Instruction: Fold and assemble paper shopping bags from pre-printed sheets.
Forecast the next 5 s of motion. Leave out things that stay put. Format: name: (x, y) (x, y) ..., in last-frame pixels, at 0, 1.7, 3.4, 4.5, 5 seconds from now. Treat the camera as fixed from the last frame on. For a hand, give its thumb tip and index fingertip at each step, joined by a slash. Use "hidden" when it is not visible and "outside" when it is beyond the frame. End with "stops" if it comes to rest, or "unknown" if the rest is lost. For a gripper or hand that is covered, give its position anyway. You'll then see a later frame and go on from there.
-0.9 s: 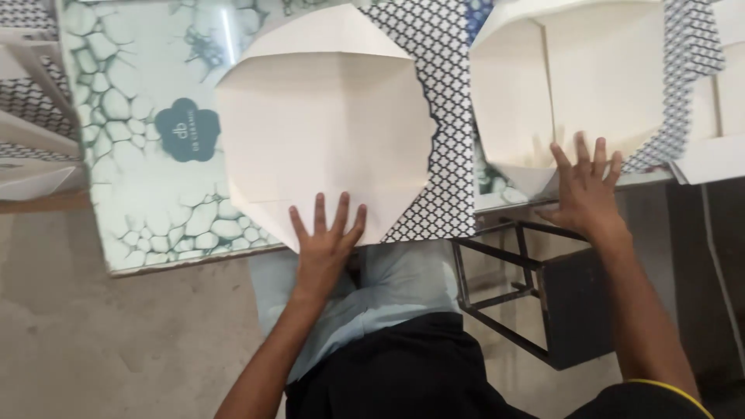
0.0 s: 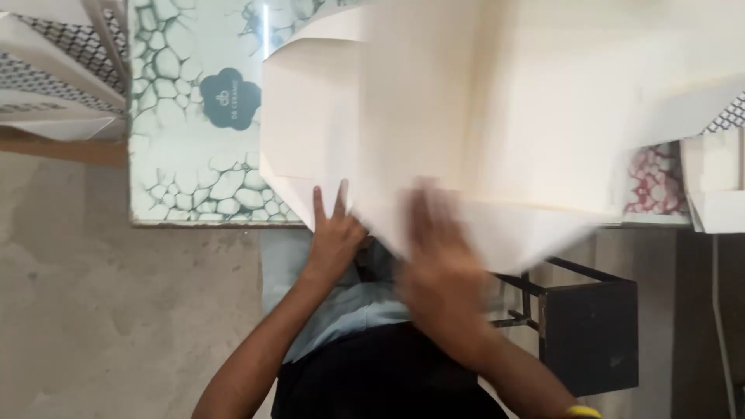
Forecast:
patterned paper bag with open white base: (495, 128) (388, 121) (398, 122) hidden hidden
patterned paper bag with open white base: (698, 76) (698, 76) (705, 105) (406, 111) (402, 112)
left hand: (368, 230)/(377, 200) (378, 245)/(376, 194) (374, 245)/(399, 189) (381, 233)/(380, 197) (377, 211)/(354, 216)

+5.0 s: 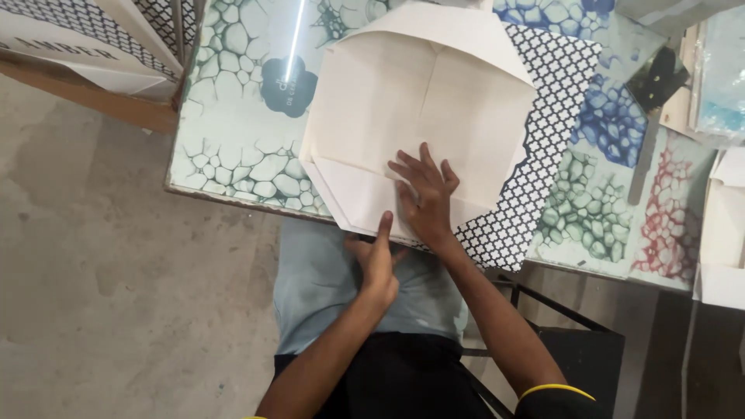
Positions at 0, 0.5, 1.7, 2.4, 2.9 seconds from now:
patterned paper bag with open white base: (440, 134) (443, 137) (368, 154) (324, 183) (326, 191)
left hand: (392, 223)/(366, 223) (393, 219)/(364, 227) (273, 163)/(244, 124) (301, 299)/(301, 277) (316, 268)/(308, 258)
right hand: (401, 186)/(393, 169) outside (461, 100)/(464, 107) (426, 193)/(434, 191) (432, 204)/(416, 204)

